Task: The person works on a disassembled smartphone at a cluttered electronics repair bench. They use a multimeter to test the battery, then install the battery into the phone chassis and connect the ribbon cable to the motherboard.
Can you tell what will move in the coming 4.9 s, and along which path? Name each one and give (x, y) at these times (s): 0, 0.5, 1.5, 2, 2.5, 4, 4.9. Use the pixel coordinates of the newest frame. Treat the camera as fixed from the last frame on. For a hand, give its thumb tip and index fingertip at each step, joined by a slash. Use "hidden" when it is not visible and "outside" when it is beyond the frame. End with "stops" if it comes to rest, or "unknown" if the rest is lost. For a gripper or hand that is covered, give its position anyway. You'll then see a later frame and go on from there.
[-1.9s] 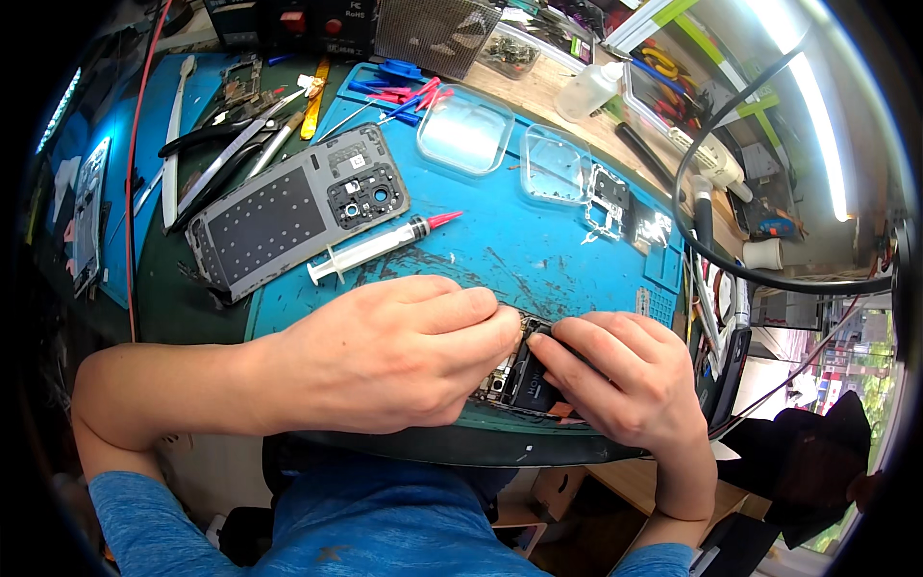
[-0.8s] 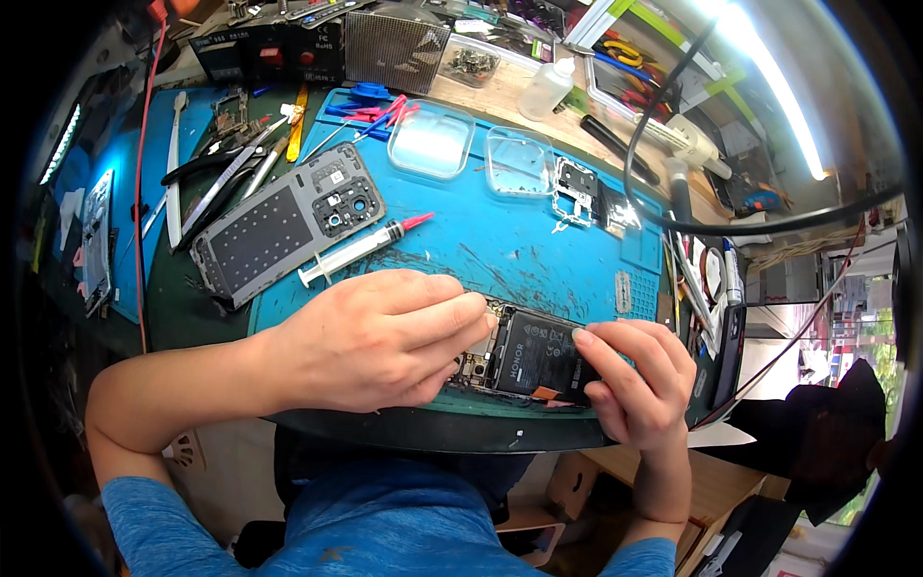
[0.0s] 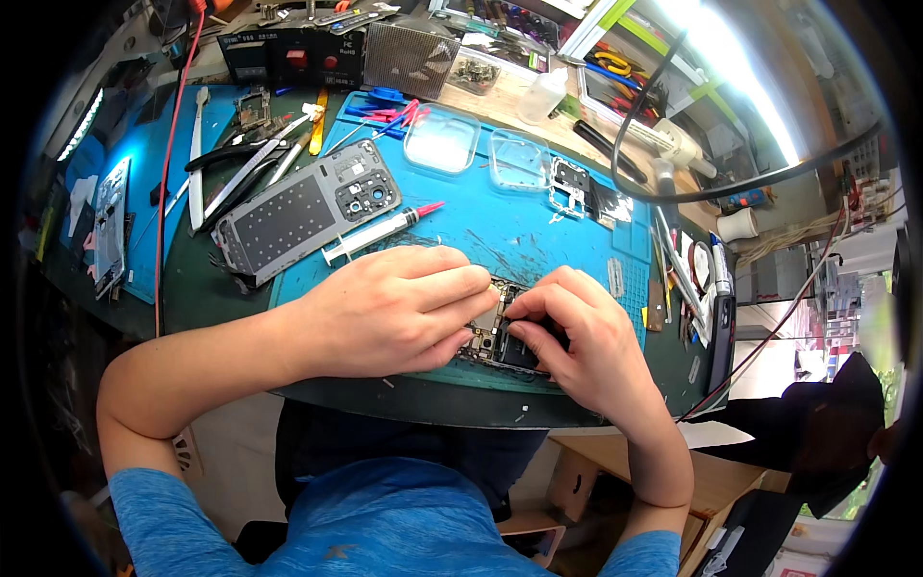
red and black alligator-clip test lead: hidden hidden hidden hidden (570, 377) (491, 422) (549, 345)
left hand: (444, 335)/(494, 298) (448, 337)/(493, 299) (419, 286)/(484, 244) (438, 307)/(494, 250) (447, 360)/(514, 247) (460, 428)/(456, 407) (438, 318)/(475, 262)
right hand: (518, 329)/(523, 317) (515, 331)/(522, 322) (596, 407)/(607, 385) (578, 420)/(581, 402) (537, 378)/(554, 360) (493, 429)/(500, 408) (538, 350)/(543, 335)

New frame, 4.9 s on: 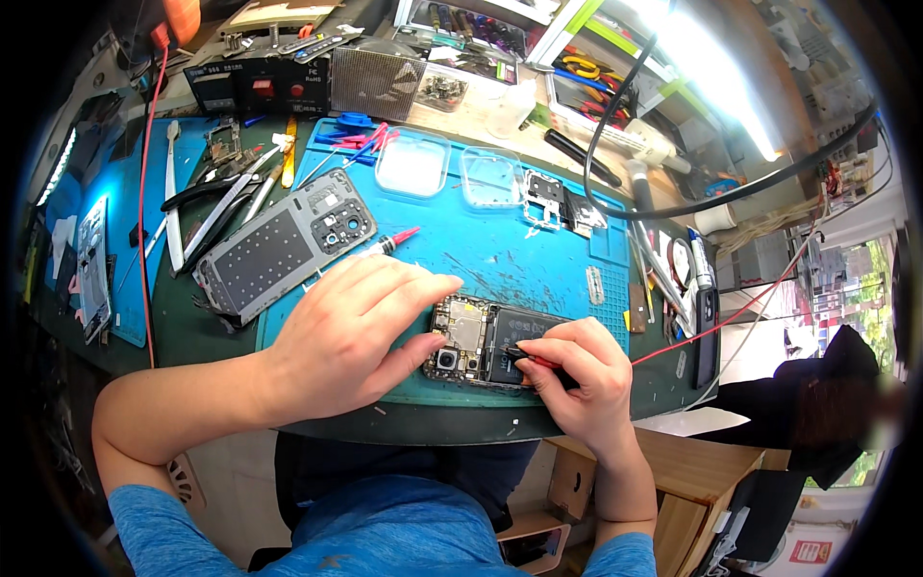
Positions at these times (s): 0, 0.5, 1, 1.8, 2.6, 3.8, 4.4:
red and black alligator-clip test lead: (534, 358) (528, 358) (528, 357) (515, 378) (493, 371) hidden (498, 369)
right hand: (524, 363)/(527, 348) (525, 361)/(525, 347) (522, 361)/(522, 343) (509, 390)/(520, 372) (495, 386)/(508, 368) unknown

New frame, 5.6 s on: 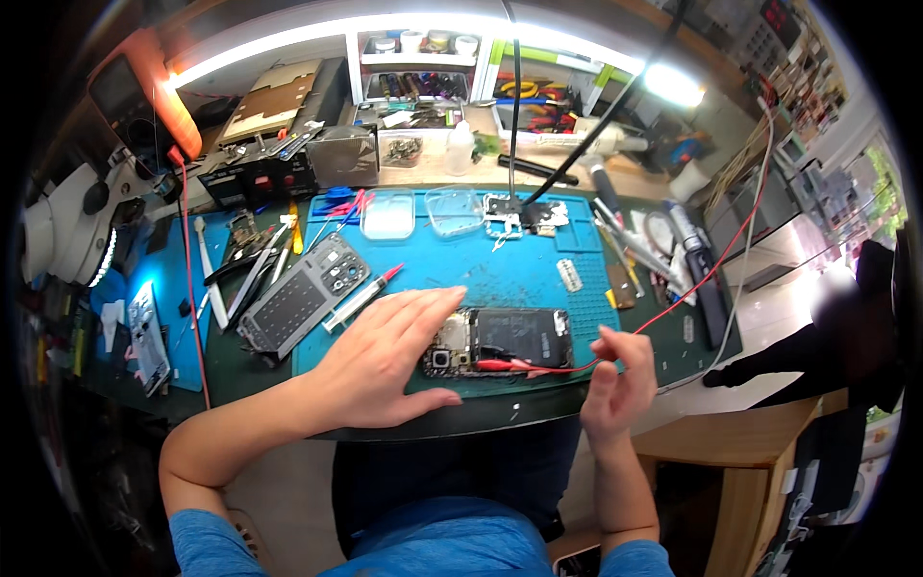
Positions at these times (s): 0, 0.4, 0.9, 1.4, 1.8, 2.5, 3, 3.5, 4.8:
left hand: (449, 398)/(464, 294) (466, 376)/(503, 283) (466, 373)/(504, 270) (460, 375)/(496, 257) (460, 375)/(497, 260) (462, 368)/(491, 262) (461, 371)/(489, 264) unknown
right hand: (594, 358)/(601, 330) (607, 340)/(605, 318) (613, 335)/(605, 316) (628, 338)/(619, 318) (645, 397)/(636, 369) (555, 416)/(587, 402) (554, 404)/(582, 395) (556, 405)/(581, 398) (564, 406)/(586, 401)

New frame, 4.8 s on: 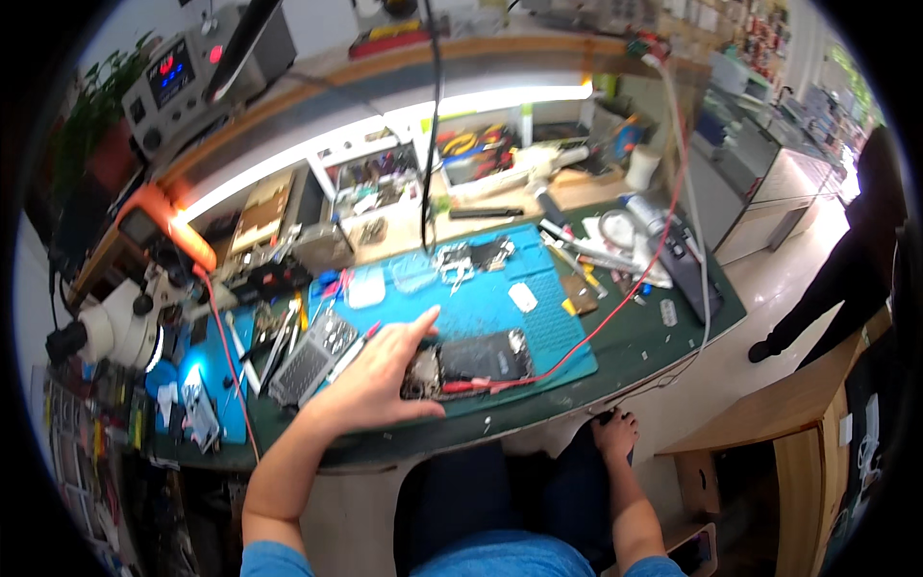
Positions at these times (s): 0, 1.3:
left hand: (438, 412)/(437, 309) (401, 402)/(413, 331)
right hand: (595, 422)/(617, 412) (551, 469)/(553, 458)

